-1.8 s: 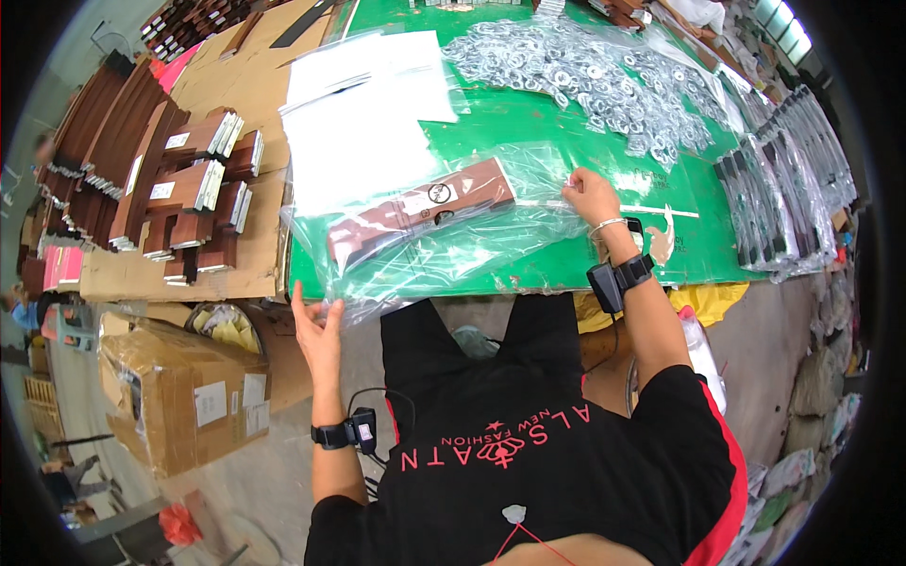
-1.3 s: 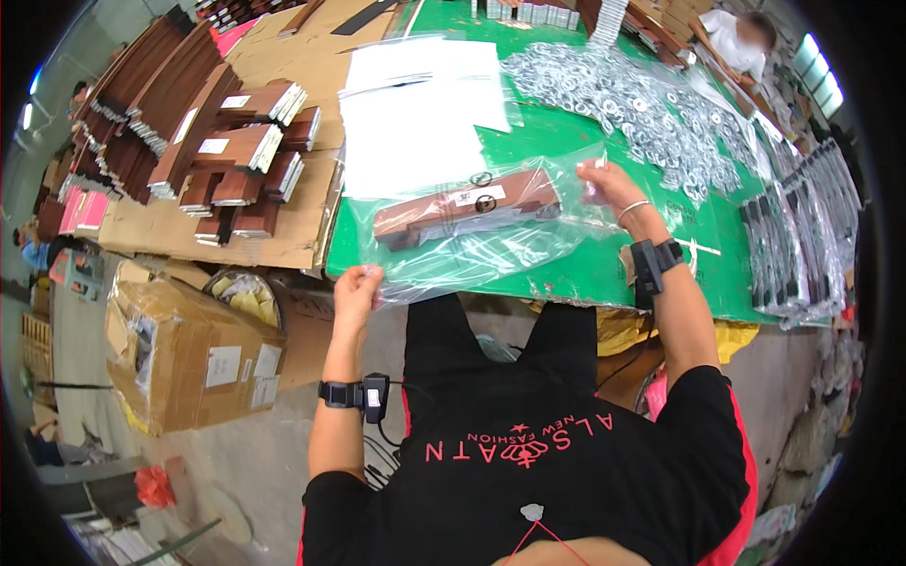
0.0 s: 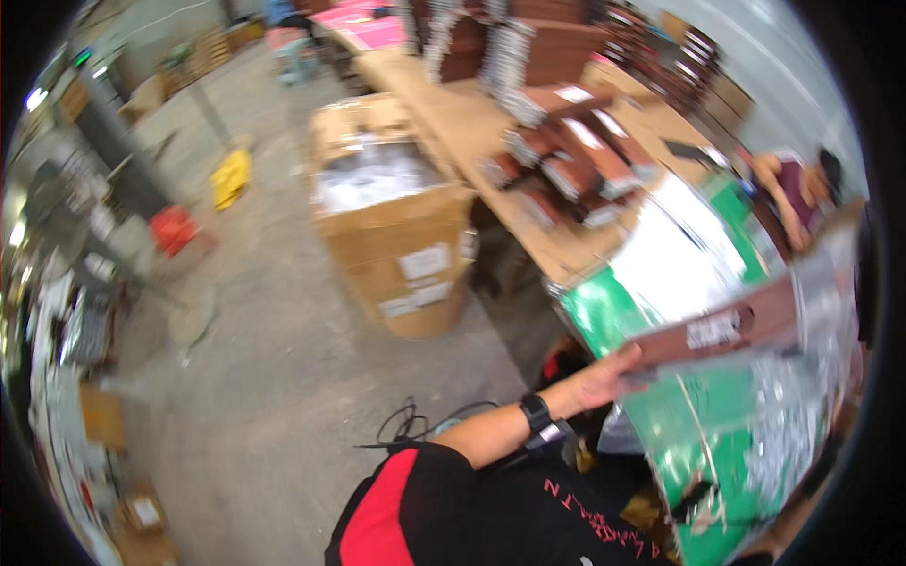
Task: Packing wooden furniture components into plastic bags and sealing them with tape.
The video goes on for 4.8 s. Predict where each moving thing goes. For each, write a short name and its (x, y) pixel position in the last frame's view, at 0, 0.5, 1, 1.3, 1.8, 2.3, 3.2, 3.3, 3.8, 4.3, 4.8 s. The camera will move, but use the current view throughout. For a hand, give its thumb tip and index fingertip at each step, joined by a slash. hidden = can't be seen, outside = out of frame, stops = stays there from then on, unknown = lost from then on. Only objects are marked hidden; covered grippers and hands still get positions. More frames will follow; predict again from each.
clear plastic bag with brown wooden boards: (719, 337) (621, 297) (649, 325) (648, 341) (638, 333) (639, 329) (646, 332) (651, 334) (656, 333) (669, 334) (662, 338)
left hand: (627, 343)/(645, 337) (543, 280)/(544, 282) (603, 272)/(594, 274) (613, 281)/(589, 253) (572, 306)/(583, 250) (563, 317)/(571, 254) (553, 318)/(584, 315) (564, 314)/(590, 311) (577, 314)/(595, 270) (615, 263)/(619, 260) (630, 236)/(624, 250)

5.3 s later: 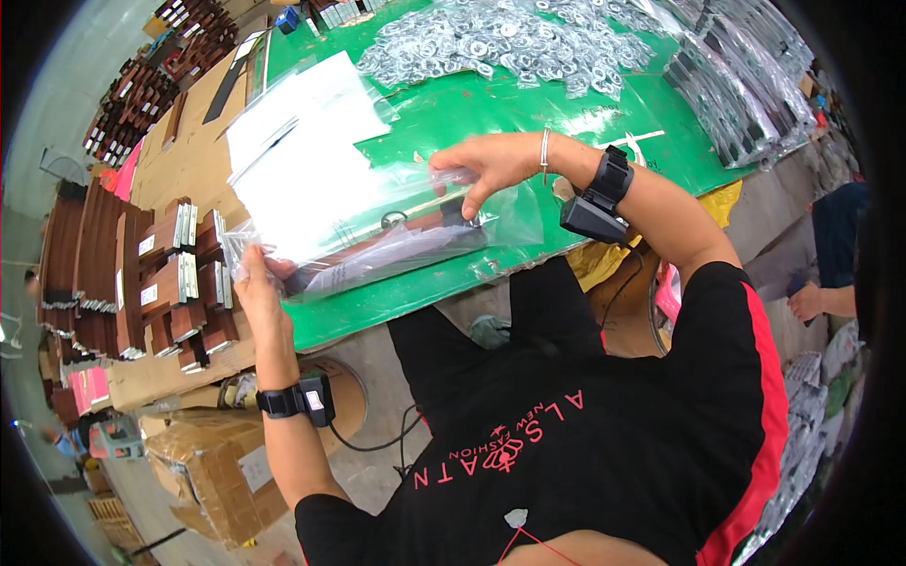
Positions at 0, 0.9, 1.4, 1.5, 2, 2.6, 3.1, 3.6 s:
clear plastic bag with brown wooden boards: (382, 250) (385, 225) stops
small clear packet of metal washers: hidden hidden hidden hidden hidden (580, 87) (510, 170) (485, 197)
left hand: (249, 247)/(269, 248) (340, 350)/(335, 298) (455, 241)/(458, 219) (460, 245)/(462, 220) (460, 253)/(462, 221) (466, 258)/(466, 221) (486, 256)/(478, 204) (522, 228)/(535, 180)
right hand: (472, 227)/(438, 184) (474, 213)/(473, 211) (491, 234)/(481, 219) (498, 216)/(497, 195) (524, 104)/(530, 111) (582, 84)/(595, 88) (520, 165)/(518, 165) (498, 201)/(491, 199)

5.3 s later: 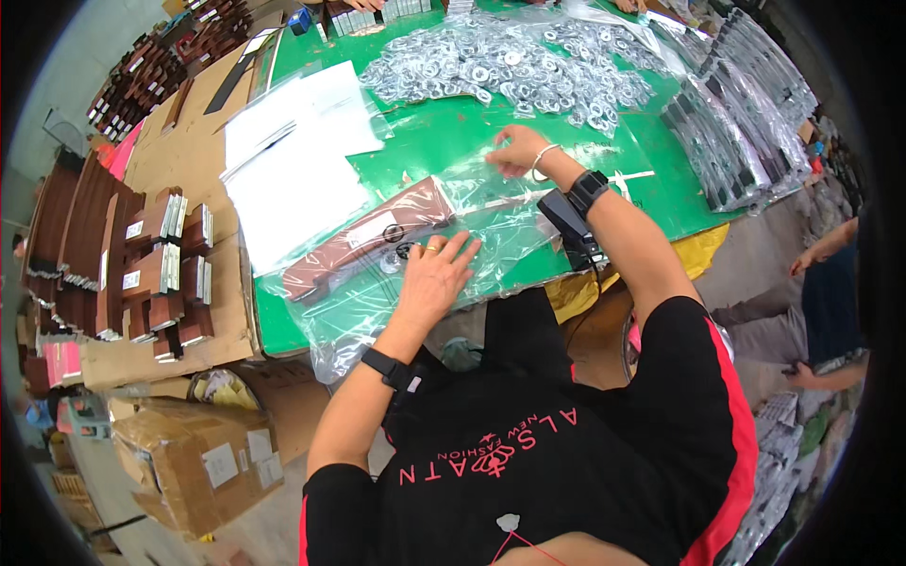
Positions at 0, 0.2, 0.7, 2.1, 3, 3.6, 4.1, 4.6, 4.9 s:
left hand: (468, 274)/(476, 242) (469, 273)/(481, 238) (465, 213)/(464, 196) (380, 342)/(378, 318) (471, 215)/(461, 211) (470, 207)/(464, 203) (452, 189)/(460, 174) (388, 154)/(399, 135) (376, 165)/(386, 139)
right hand: (482, 157)/(493, 149) (502, 151)/(515, 125) (488, 152)/(497, 150) (346, 281)/(307, 232) (493, 176)/(511, 175) (487, 171)/(500, 163) (479, 163)/(484, 163) (412, 208)/(418, 202) (405, 216)/(410, 214)

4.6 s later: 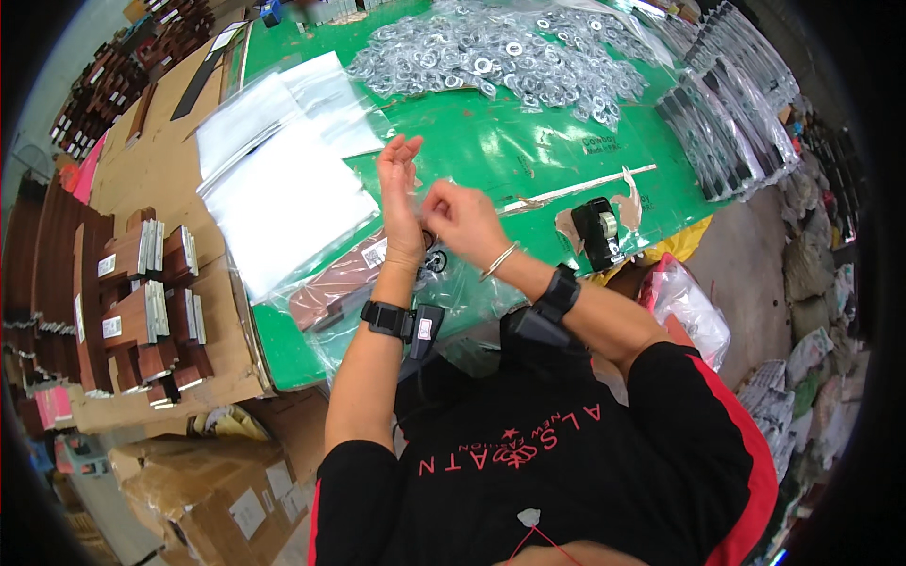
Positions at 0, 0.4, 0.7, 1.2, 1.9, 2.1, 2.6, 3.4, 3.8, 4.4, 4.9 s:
left hand: (400, 162)/(406, 140) (392, 177)/(398, 146) (425, 221)/(436, 200) (443, 241)/(428, 195) (420, 253)/(423, 187) (422, 253)/(425, 188) (426, 258)/(428, 240) (402, 315)/(403, 284) (316, 359)/(312, 340) (359, 249)/(341, 203) (413, 213)/(408, 213)
right hand: (426, 220)/(431, 213) (418, 230)/(424, 227) (413, 266)/(412, 238) (488, 321)/(508, 271) (525, 261)/(507, 243) (501, 262)/(474, 249) (464, 244)/(460, 235) (448, 219)/(434, 209) (452, 213)/(430, 203) (454, 220)/(437, 212) (445, 221)/(439, 208)

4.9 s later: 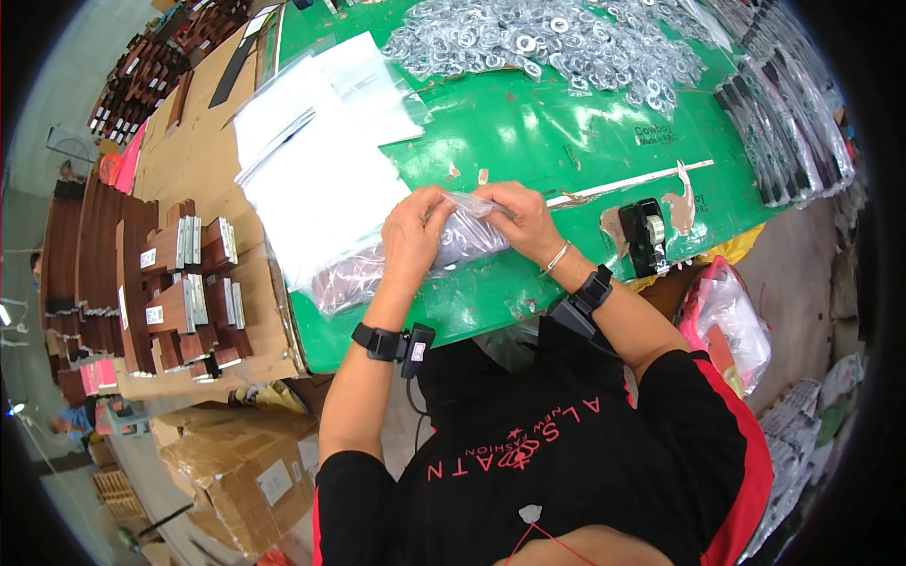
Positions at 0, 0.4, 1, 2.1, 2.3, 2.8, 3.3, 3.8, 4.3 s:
left hand: (451, 204)/(447, 204) (451, 193)/(443, 207) (444, 187)/(437, 202) (446, 184)/(449, 193) (448, 184)/(452, 193) (447, 184)/(450, 187) (447, 182)/(449, 190) (454, 171)/(444, 184) (467, 183)/(458, 192)
right hand: (484, 213)/(478, 200) (473, 193)/(476, 188) (462, 179)/(472, 190) (482, 153)/(479, 155) (489, 201)/(500, 171) (459, 211)/(460, 201) (477, 242)/(460, 164) (492, 252)/(465, 160) (486, 260)/(471, 176)

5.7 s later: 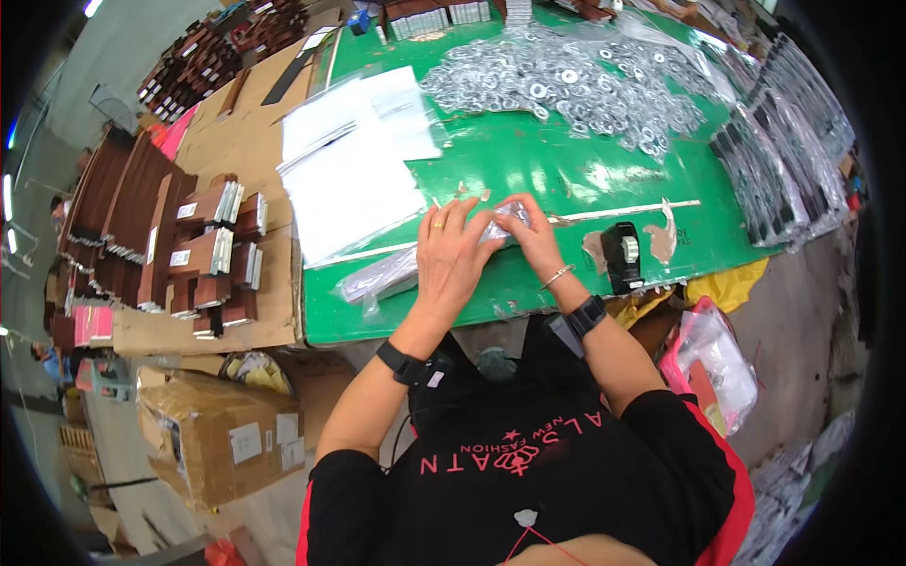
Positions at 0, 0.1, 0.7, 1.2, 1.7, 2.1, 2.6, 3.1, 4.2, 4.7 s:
clear plastic bag with brown wooden boards: (432, 256) (436, 257) (451, 264) (558, 259) (564, 270) (525, 272) (477, 275) (457, 295) (457, 285) (448, 271)
strip of clear tape: hidden hidden hidden hidden (637, 293) (619, 288) (592, 307) (524, 260) (530, 251) (512, 244)
left hand: (495, 239)/(488, 212) (500, 258)/(498, 227) (491, 260)/(500, 229) (592, 270)/(606, 240) (592, 283)/(611, 259) unknown
right hand: (500, 217)/(504, 209) (506, 219)/(509, 210) (612, 268)/(641, 246) (618, 266)/(642, 251) (643, 309)/(642, 298) (622, 290)/(620, 294) (596, 304)/(597, 308) (526, 257)/(535, 262) (530, 261)/(543, 249) (514, 247)/(532, 242)

